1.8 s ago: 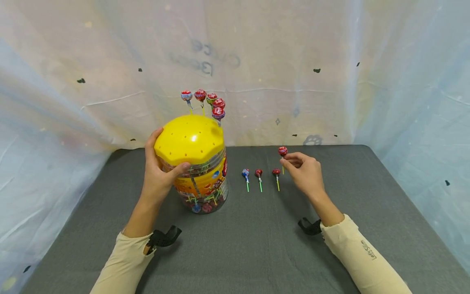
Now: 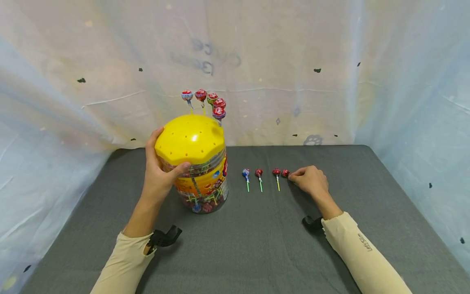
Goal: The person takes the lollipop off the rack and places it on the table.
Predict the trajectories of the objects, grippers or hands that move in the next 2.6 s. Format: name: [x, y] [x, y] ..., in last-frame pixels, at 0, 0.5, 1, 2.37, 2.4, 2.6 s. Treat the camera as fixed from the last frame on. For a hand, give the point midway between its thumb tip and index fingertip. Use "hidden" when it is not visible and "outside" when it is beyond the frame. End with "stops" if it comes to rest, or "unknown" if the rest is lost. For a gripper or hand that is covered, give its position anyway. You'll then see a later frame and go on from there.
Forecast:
right hand: [289, 178] [291, 179] [290, 179] [243, 135] [241, 133] [229, 124]

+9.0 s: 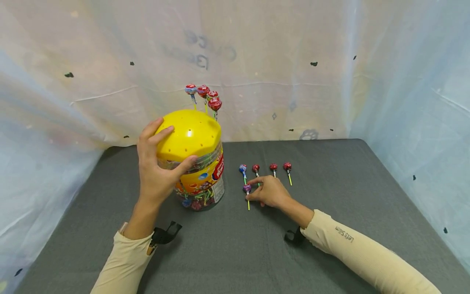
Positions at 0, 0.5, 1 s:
right hand: [243, 192] [243, 192] [240, 161]

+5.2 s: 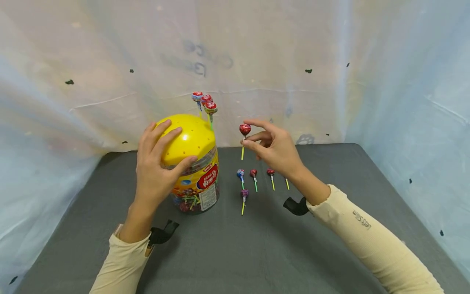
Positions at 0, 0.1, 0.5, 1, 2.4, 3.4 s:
red lollipop with yellow stick: [245, 134] [246, 136] [249, 148] [252, 169] [259, 196] [262, 197]
right hand: [239, 133] [242, 136] [244, 147] [248, 168] [255, 196] [248, 171]

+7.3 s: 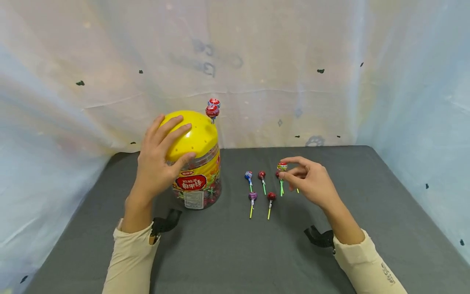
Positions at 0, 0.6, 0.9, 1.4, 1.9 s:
green lollipop with green stick: [282, 171] [286, 190] [287, 192] [287, 199] [288, 199]
right hand: [277, 171] [281, 189] [282, 192] [282, 197] [284, 197]

